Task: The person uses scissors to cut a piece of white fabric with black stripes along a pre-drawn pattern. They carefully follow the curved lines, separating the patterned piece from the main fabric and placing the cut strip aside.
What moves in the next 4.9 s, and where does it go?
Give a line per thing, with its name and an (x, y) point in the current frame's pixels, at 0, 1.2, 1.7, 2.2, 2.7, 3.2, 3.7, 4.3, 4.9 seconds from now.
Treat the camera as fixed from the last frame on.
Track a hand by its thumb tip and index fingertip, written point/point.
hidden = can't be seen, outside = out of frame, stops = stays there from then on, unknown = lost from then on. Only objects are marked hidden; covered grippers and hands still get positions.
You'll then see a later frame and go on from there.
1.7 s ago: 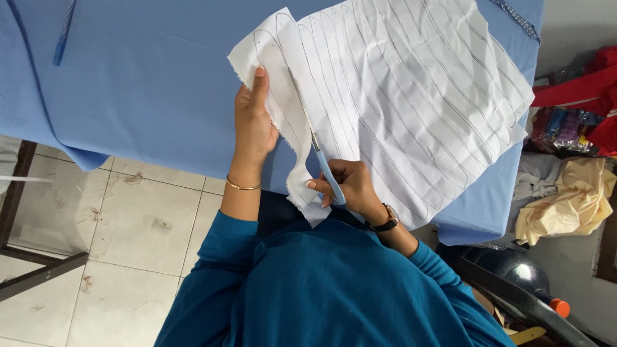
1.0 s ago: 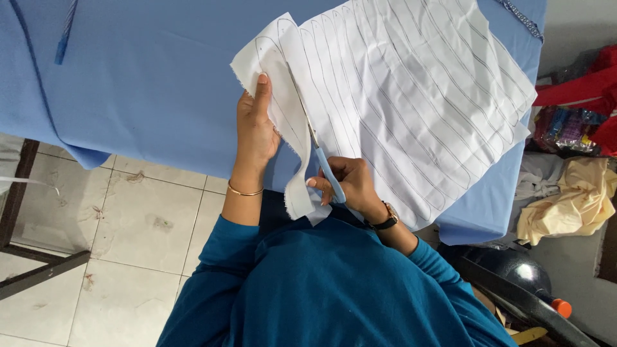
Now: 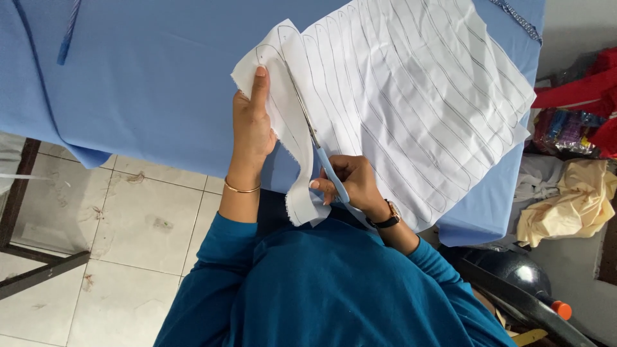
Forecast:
blue-handled scissors: (313, 136) (314, 139) (317, 134) (317, 135) (318, 135) (320, 134) (323, 135) (328, 135) (332, 136)
large white fabric with drawn lines: (424, 104) (420, 105) (422, 107) (422, 108) (420, 110) (419, 109) (419, 109) (416, 110) (410, 111)
white fabric strip: (290, 121) (287, 128) (291, 134) (297, 137) (295, 138) (293, 140) (287, 142) (278, 146) (266, 154)
left hand: (263, 68)/(254, 107) (256, 68)/(250, 104) (261, 78)/(274, 91) (268, 88)/(279, 96) (266, 79)/(280, 85) (267, 89)/(277, 95) (266, 87)/(277, 98) (266, 93)/(276, 104) (269, 87)/(288, 92)
right hand: (311, 187)/(322, 184) (315, 190)/(327, 188) (316, 192)/(327, 185) (310, 191)/(323, 185) (315, 190)/(328, 185) (319, 187)/(334, 185) (323, 187)/(337, 185) (334, 186)/(349, 185) (343, 188)/(357, 183)

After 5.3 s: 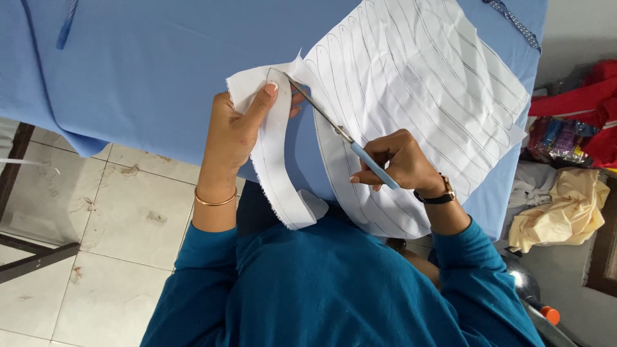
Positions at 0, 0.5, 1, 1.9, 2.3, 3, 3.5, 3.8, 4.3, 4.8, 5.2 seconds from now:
blue-handled scissors: (340, 131) (345, 130) (346, 130) (344, 129) (343, 130) (338, 132) (326, 140) (319, 128) (364, 112) (405, 101) (384, 117)
white fabric strip: (269, 149) (262, 153) (259, 156) (250, 161) (247, 163) (243, 169) (241, 175) (254, 224) (286, 177) (262, 84) (267, 88)
left hand: (282, 86)/(296, 85) (278, 93)/(293, 90) (274, 90)/(294, 92) (274, 101)/(291, 99) (278, 102)/(293, 104) (276, 106)/(291, 110) (278, 120)/(290, 127) (291, 197)/(298, 168) (247, 172)/(255, 156) unknown
right hand: (351, 179)/(365, 177) (359, 182)/(371, 174) (364, 176)/(376, 171) (367, 176)/(374, 169) (366, 176)/(373, 169) (360, 179)/(372, 171) (351, 185)/(363, 178) (322, 205)/(315, 167) (340, 164)/(347, 149) (365, 135)/(377, 133) (334, 159)/(350, 154)

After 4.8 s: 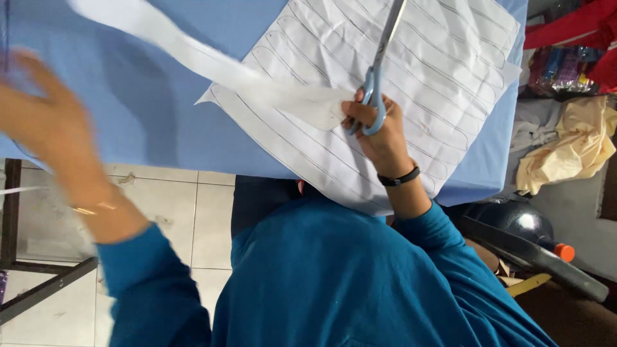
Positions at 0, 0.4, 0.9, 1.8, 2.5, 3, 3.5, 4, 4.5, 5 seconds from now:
blue-handled scissors: (379, 60) (359, 83) (343, 86) (311, 147) (309, 145) (311, 145) (310, 148) (308, 152) (307, 153) (309, 157)
white fabric strip: (220, 69) (225, 74) (229, 70) (228, 42) (226, 46) (229, 46) (227, 47) (224, 50) (224, 48) (230, 59)
right hand: (342, 106)/(356, 102) (313, 138)/(329, 129) (315, 151)/(321, 141) (328, 214)/(322, 194) (322, 214)/(320, 194) (320, 212)/(321, 194) (314, 209)/(326, 198) (313, 210)/(323, 201) (311, 209)/(324, 203) (319, 219)/(327, 205)

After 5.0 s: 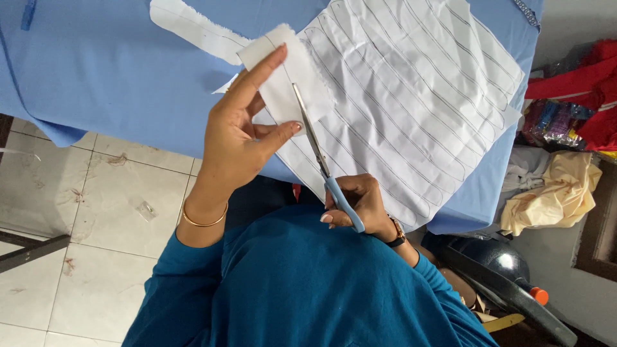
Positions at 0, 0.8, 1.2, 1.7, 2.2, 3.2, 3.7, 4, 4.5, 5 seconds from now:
blue-handled scissors: (320, 160) (320, 160) (317, 162) (314, 168) stops
white fabric strip: (269, 54) (272, 68) (269, 74) (255, 75) (262, 84) (265, 92) (250, 85) (260, 93) (265, 98) (271, 110)
left hand: (300, 123)/(282, 55) (302, 137)/(288, 70) (299, 142)/(274, 66) (276, 112)/(253, 55) (283, 125)/(262, 67) (291, 141)/(271, 74) (265, 110)/(241, 56) (281, 127)/(259, 67) (287, 131)/(267, 74) (292, 141)/(272, 80)
right hand: (321, 222)/(329, 210) (316, 216)/(329, 211) (312, 213)/(327, 213) (313, 224)/(325, 218) (311, 220)/(324, 214) (308, 217)/(323, 212) (306, 221)/(322, 217) (310, 223)/(323, 216) (306, 215)/(323, 214) (308, 220)/(319, 213)

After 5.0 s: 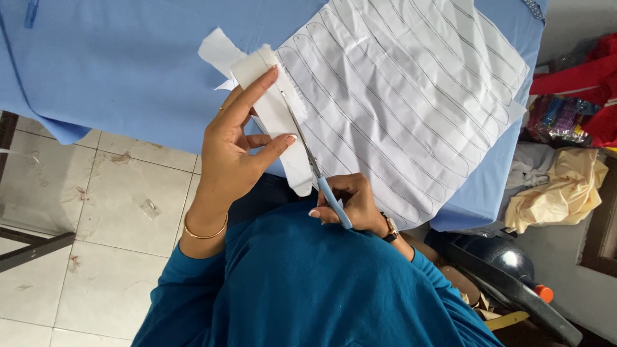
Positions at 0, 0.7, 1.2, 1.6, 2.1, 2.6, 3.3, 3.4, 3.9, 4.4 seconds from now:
white fabric strip: (273, 104) (259, 97) (257, 84) (266, 92) (270, 99) (275, 108) (256, 89) (259, 90) (269, 100) (267, 102)
left hand: (294, 135)/(274, 73) (275, 117)/(239, 51) (281, 117)/(254, 57) (286, 120)/(262, 63) (292, 130)/(268, 72) (296, 133)/(275, 75) (271, 107)/(242, 51) (276, 112)/(244, 52) (286, 122)/(258, 63) (286, 128)/(257, 69)

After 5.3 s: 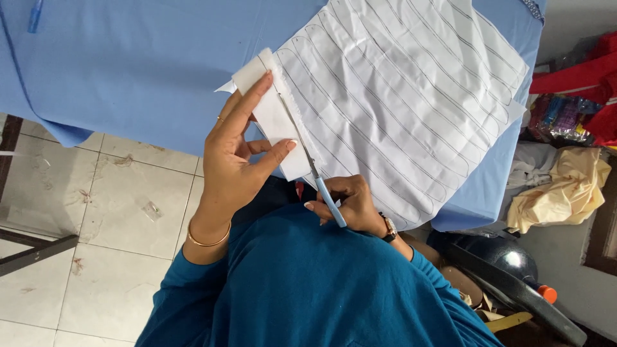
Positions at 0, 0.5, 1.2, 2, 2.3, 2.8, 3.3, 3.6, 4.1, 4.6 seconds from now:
white fabric strip: (276, 118) (259, 99) (268, 106) (275, 118) (268, 116) (272, 105) (281, 111) (281, 105) (285, 107) (281, 119)
left hand: (294, 140)/(270, 79) (270, 110)/(239, 53) (281, 122)/(256, 65) (292, 136)/(270, 78) (269, 117)/(240, 58) (287, 121)/(263, 65) (297, 130)/(274, 77) (297, 130)/(275, 75) (304, 137)/(287, 85) (288, 129)/(259, 63)

